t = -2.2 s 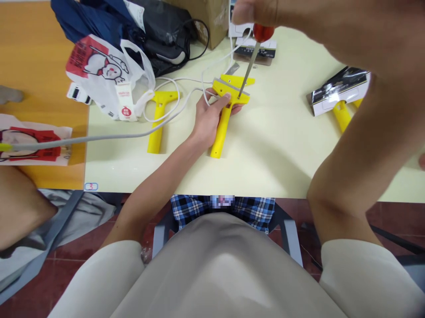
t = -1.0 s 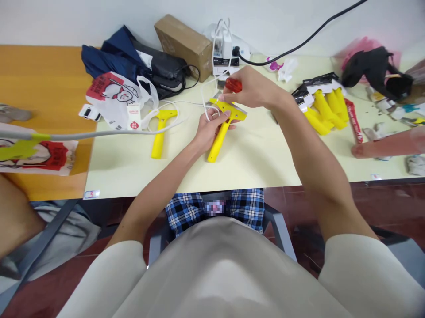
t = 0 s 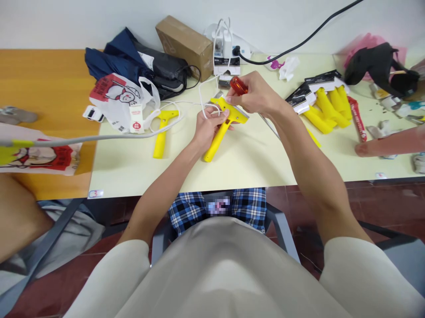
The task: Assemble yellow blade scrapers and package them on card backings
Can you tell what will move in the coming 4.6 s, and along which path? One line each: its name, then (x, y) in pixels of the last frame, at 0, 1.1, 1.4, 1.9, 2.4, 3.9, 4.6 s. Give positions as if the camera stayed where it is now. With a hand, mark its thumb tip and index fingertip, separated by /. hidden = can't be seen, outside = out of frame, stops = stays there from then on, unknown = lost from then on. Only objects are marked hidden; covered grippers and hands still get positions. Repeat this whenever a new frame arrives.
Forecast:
yellow blade scraper: (220, 132) (219, 125) (220, 125) (233, 119) outside (238, 115) (242, 125)
red-handled screwdriver: (235, 88) (269, 113) (254, 100) (265, 108) stops
black and white card backing: (225, 82) (225, 82) (225, 82) (238, 60) (251, 106) (255, 97) (255, 90)
left hand: (231, 109)/(223, 110) (226, 102)/(216, 106) (226, 103)/(220, 107) (242, 97)/(236, 102) outside (245, 75)/(223, 77) (244, 64)/(239, 69)
right hand: (228, 103)/(232, 101) (261, 114)/(259, 98) (250, 102)/(254, 95) (247, 70)/(247, 76) (236, 120)/(245, 119) (235, 115)/(233, 109) (238, 103)/(237, 107)

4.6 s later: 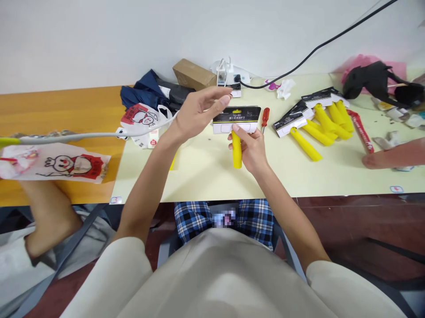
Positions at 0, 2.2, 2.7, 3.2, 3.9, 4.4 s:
yellow blade scraper: (236, 141) (290, 145) stops
yellow blade scraper: (173, 163) (178, 148) (200, 155) (224, 156) (228, 140) (226, 145)
black and white card backing: (236, 119) (284, 127) stops
drink cup with red lid: (397, 155) (397, 155) (343, 210) (292, 263) (241, 265) (240, 262)
left hand: (234, 98)/(233, 99) (178, 169)/(173, 153) (195, 185)/(197, 166) (227, 180)/(224, 159) (226, 156)/(228, 144) (229, 159)/(224, 141)

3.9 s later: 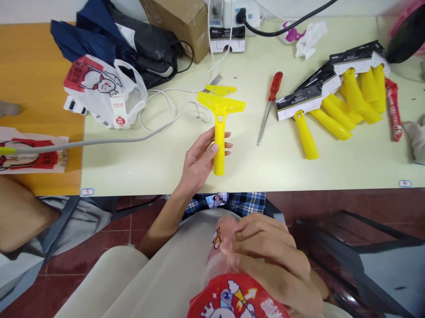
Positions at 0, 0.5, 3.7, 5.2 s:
yellow blade scraper: (220, 128) (217, 134) (224, 153) (224, 153)
drink cup with red lid: (229, 278) (229, 283) (400, 150) (400, 150)
thin metal blade: (212, 85) (212, 85) hidden (209, 74)
white cable: (177, 119) (177, 119) outside (153, 52)
left hand: (218, 146)/(221, 128) (221, 150)/(216, 123) (215, 54)/outside (216, 91)/(219, 92)
right hand: (240, 282)/(230, 274) (223, 255)/(234, 266) (356, 82)/(403, 56) (224, 80)/(224, 82)

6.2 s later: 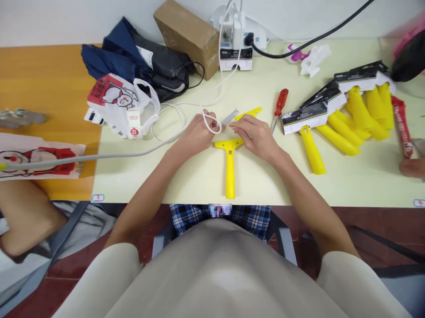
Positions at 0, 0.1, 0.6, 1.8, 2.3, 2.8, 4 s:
yellow blade scraper: (230, 164) (230, 164) (229, 168) (218, 147) (222, 148) (243, 124) (248, 123)
white cable: (199, 117) (201, 117) (203, 120) (182, 105) stops
left hand: (219, 129)/(222, 129) (218, 131)/(224, 132) (224, 131)/(223, 131) (217, 114)/(214, 120) (222, 115)/(218, 121) (227, 122)/(222, 124) (236, 142)/(231, 144)
right hand: (235, 129)/(227, 129) (233, 135)/(225, 132) (226, 153)/(225, 142) (229, 132)/(220, 141) (219, 149)/(218, 150) (232, 131)/(241, 134) (237, 126)/(251, 133)

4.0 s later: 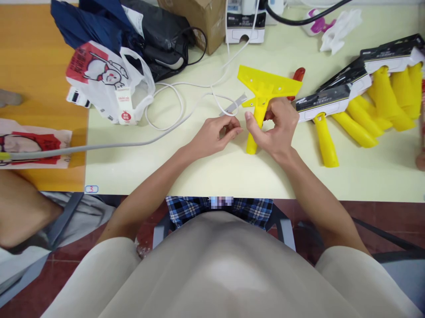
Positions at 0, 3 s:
yellow blade scraper: (259, 108) (266, 103)
left hand: (244, 131)/(237, 133) (227, 200)/(228, 199)
right hand: (246, 111)/(259, 120) (251, 101)/(249, 107)

